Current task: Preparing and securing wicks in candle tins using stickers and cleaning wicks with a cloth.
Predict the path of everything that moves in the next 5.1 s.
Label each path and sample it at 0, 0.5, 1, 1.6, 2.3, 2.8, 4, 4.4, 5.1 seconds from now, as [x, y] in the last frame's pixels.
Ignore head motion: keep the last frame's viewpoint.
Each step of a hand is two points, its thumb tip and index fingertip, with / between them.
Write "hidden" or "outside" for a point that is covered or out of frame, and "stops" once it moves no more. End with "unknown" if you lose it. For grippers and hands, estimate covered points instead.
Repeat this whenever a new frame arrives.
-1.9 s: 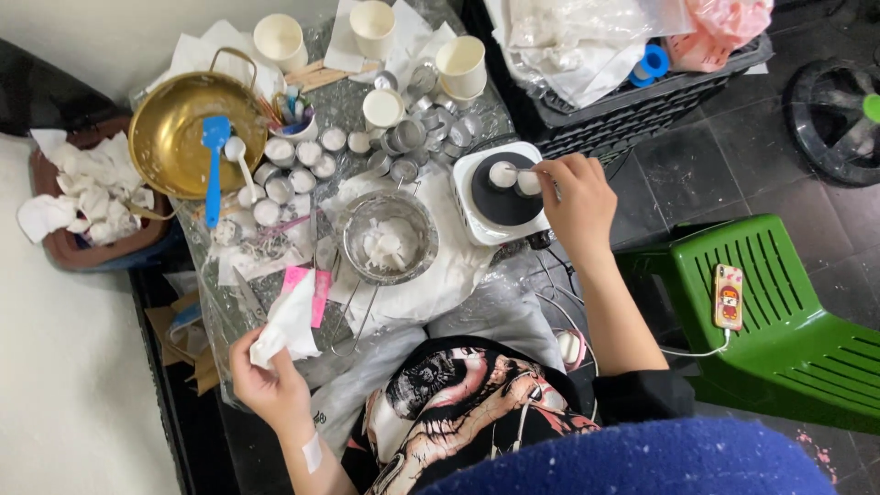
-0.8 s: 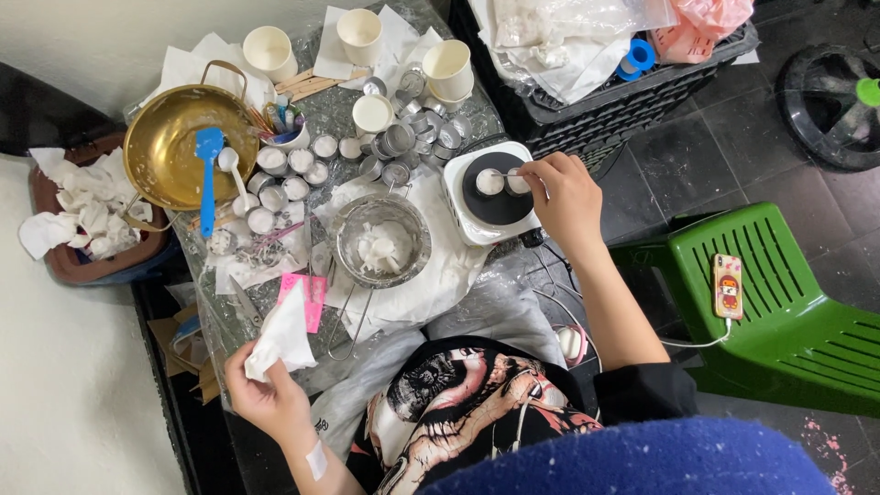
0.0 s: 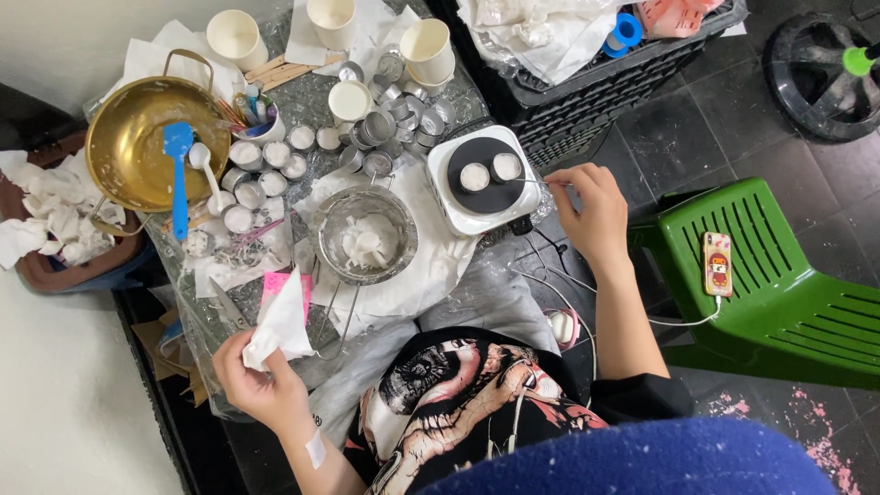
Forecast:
white tissue cloth: [279, 326] [269, 333] [261, 333] [259, 330] [264, 329] [265, 328] [261, 328] [264, 320] [244, 305]
thin metal pick: [531, 180] [476, 206] [474, 202] [473, 197] [475, 195] [476, 193] [477, 191] [451, 223] [421, 234]
small candle tin with white wax: [474, 176] [474, 176] [475, 180] [472, 178] [472, 175] [469, 174] [452, 175] stops
small candle tin with white wax: [506, 166] [483, 172] stops
left hand: [267, 340]/[254, 332] [264, 346]/[250, 338] [265, 349]/[250, 343] [262, 352]/[247, 346] [261, 354]/[246, 346] [260, 355]/[246, 347] [257, 354]/[245, 346] [270, 346]/[253, 337] [296, 326]/[283, 315]
right hand: [552, 187]/[551, 181] [487, 219]/[489, 212] [482, 214]/[489, 212] [483, 211]/[490, 209] [486, 211]/[492, 209] [487, 208]/[493, 206] [487, 209]/[492, 206] [462, 229]/[463, 222] [446, 242]/[437, 235]

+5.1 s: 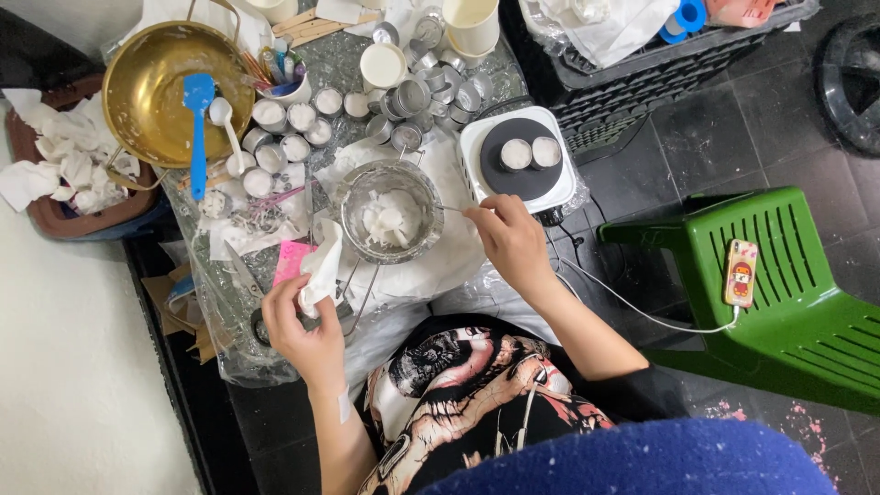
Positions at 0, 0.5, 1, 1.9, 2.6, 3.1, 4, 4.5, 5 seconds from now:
white tissue cloth: [322, 268] [339, 223] [392, 148] [407, 27] stops
thin metal pick: [452, 209] [495, 247] [493, 219] hidden [497, 204] [590, 148] [599, 94] [592, 103] [569, 96]
metal tweezers: [309, 210] hidden hidden hidden [392, 191] [353, 188] [535, 57] [539, 28] [542, 79]
left hand: [317, 291]/[305, 278] [341, 258]/[333, 245] [400, 219]/[402, 204] [381, 172]/[377, 151] [389, 209]/[379, 206] [366, 210]/[354, 206] [521, 83]/[515, 70] [525, 50]/[517, 45] [535, 100]/[533, 90]
right hand: [477, 220]/[469, 212] [501, 264]/[504, 259] [494, 242]/[493, 218] [498, 212]/[515, 181] [503, 227]/[502, 199] [598, 136]/[600, 127] [632, 88]/[624, 85] [633, 96]/[622, 92] [603, 98]/[597, 93]

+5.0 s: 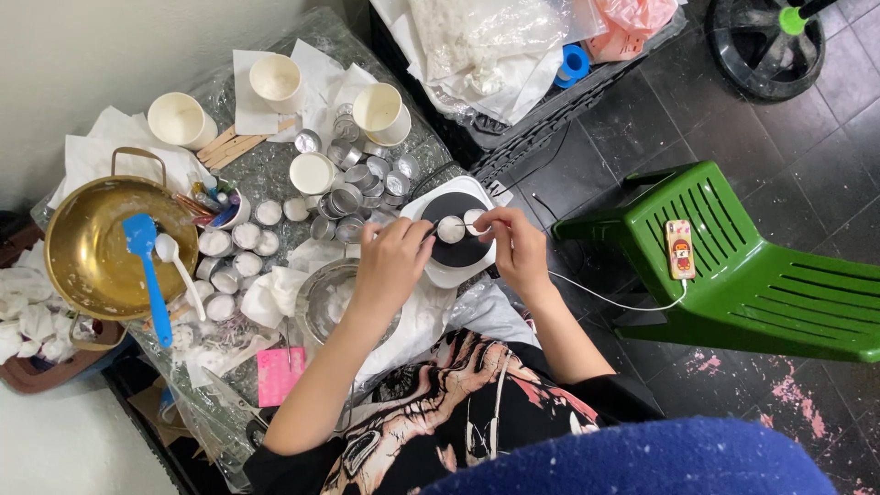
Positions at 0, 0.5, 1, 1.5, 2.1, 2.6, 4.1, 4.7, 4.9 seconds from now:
left hand: [433, 240]/[429, 228] [437, 245]/[435, 240] [436, 246]/[435, 242] [437, 249]/[432, 244] [435, 248]/[432, 244] [434, 242]/[427, 241] [435, 249]/[430, 246] stops
right hand: [496, 219]/[489, 216] [492, 222]/[484, 220] [489, 221]/[482, 222] [491, 222]/[483, 222] [488, 225]/[480, 224] [486, 230]/[479, 229] [484, 222]/[476, 221] [474, 221]/[466, 215] [468, 225]/[462, 218]

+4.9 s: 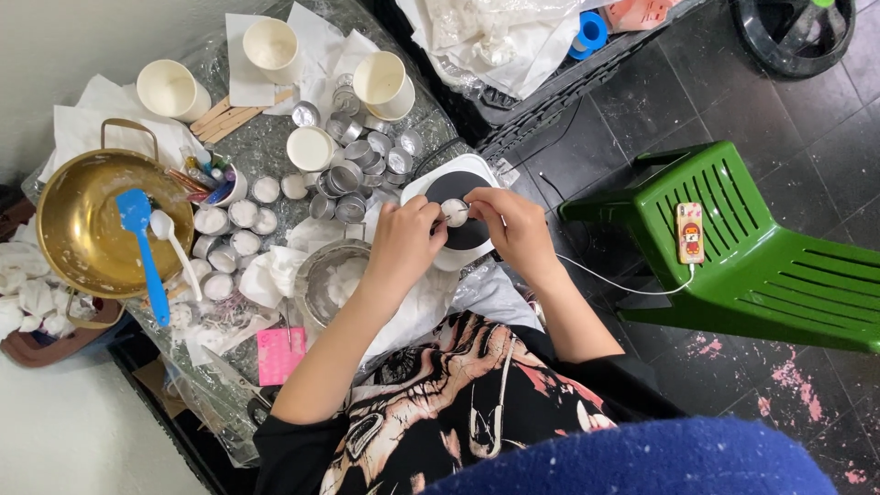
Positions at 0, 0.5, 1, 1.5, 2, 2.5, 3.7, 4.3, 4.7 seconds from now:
thin metal pick: [463, 209] [466, 207] [466, 210] [477, 210] [490, 206] [503, 203] [502, 204] [495, 201] [496, 197]
metal tweezers: [444, 217] [444, 217] [443, 217] [435, 218] [437, 217] [470, 207] stops
left hand: [443, 227]/[438, 225] [442, 226]/[437, 223] [442, 221]/[436, 217] [437, 223]/[430, 219] [443, 222]/[437, 214] [474, 214]/[471, 204] [471, 210]/[468, 209] stops
right hand: [480, 201]/[474, 193] [497, 187]/[485, 182] [496, 198]/[487, 195] [496, 202]/[490, 197] [495, 227]/[488, 220] [531, 195]/[523, 192] [528, 200]/[521, 200] [523, 195]/[515, 196] [528, 193]/[521, 193]

